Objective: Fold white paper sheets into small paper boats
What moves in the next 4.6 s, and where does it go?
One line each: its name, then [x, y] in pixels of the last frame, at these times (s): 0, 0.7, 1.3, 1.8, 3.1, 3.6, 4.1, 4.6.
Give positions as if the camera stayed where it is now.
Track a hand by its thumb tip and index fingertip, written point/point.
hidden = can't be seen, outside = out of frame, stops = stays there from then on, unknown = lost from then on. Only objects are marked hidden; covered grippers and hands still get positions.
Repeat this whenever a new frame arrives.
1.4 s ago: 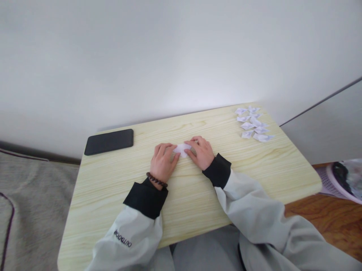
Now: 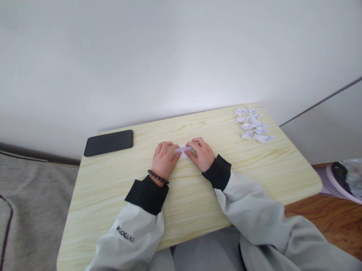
left hand: [179, 152]/[179, 147] [180, 154]/[182, 152] [179, 157]/[184, 152] [179, 157]/[183, 152] [180, 154]/[178, 154] [178, 156]/[179, 155] [171, 161]/[176, 154] [179, 156]/[179, 157]
right hand: [186, 151]/[186, 147] [188, 154]/[183, 151] [185, 148]/[186, 145] [195, 148]/[188, 141] [185, 154]/[183, 153] [185, 155]/[185, 155] [189, 150]/[188, 151] [185, 156]/[188, 158]

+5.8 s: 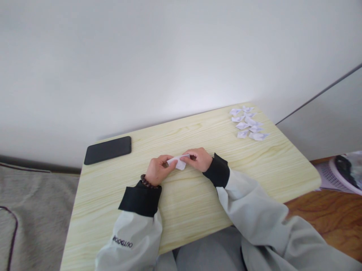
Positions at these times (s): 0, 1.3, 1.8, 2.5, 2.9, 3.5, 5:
folded white paper: [179, 162] [179, 155] stops
left hand: [177, 161]/[176, 161] [171, 157]/[174, 156] [174, 158]/[176, 154] [175, 157]/[177, 154] [175, 156]/[176, 155] [174, 156]/[175, 152] [178, 158]/[180, 156]
right hand: [180, 159]/[181, 161] [190, 153]/[181, 155] [187, 154]/[184, 154] [187, 152]/[184, 151] [187, 151]/[185, 151] [180, 156]/[186, 142] [186, 155]/[182, 154]

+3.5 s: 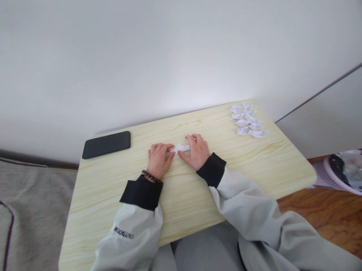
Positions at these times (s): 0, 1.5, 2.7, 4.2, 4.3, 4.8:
right hand: [180, 152]/[186, 138] [186, 151]/[182, 150] [190, 149]/[189, 150] [184, 144]/[181, 145] [182, 143]/[178, 142] [181, 146]/[180, 149]

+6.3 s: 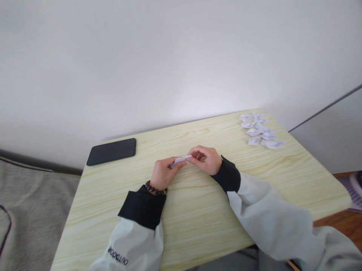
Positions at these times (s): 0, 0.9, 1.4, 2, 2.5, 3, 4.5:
left hand: [186, 163]/[185, 162] [180, 165]/[184, 164] [174, 161]/[179, 158] [181, 160]/[181, 160] stops

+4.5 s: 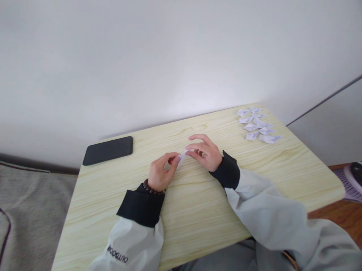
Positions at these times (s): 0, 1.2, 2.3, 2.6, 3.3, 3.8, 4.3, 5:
folded white paper: [182, 156] [184, 152] [183, 152] [182, 157] [178, 166] stops
left hand: [178, 159]/[180, 157] [180, 159]/[181, 159] [179, 158]/[178, 157] [181, 160]/[181, 156] [181, 159]/[181, 160] [181, 159]/[181, 162] stops
right hand: [188, 153]/[186, 150] [187, 157]/[188, 156] [189, 154]/[189, 153] [187, 157]/[187, 157] [187, 161]/[184, 161] [187, 162]/[185, 162] [188, 164]/[187, 168] [188, 165]/[187, 169]

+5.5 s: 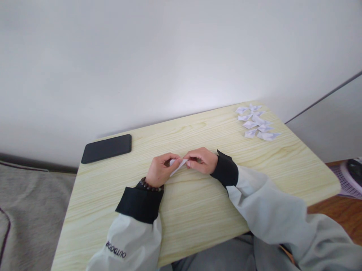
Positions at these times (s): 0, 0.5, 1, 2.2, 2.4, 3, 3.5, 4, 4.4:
folded white paper: [179, 163] [183, 150] [182, 153] stops
left hand: [182, 161]/[181, 162] [178, 156]/[175, 154] [178, 157]/[176, 156] [179, 157]/[178, 155] [179, 157]/[179, 155] [177, 156]/[176, 152] [179, 158]/[180, 158] [177, 156]/[178, 155] [177, 156]/[176, 155]
right hand: [186, 164]/[185, 167] [189, 152]/[186, 150] [189, 155]/[187, 154] [187, 155]/[186, 155] [187, 155]/[186, 156] [187, 157]/[187, 157] [187, 158]/[186, 158] [186, 156]/[187, 156] [185, 155]/[188, 155]

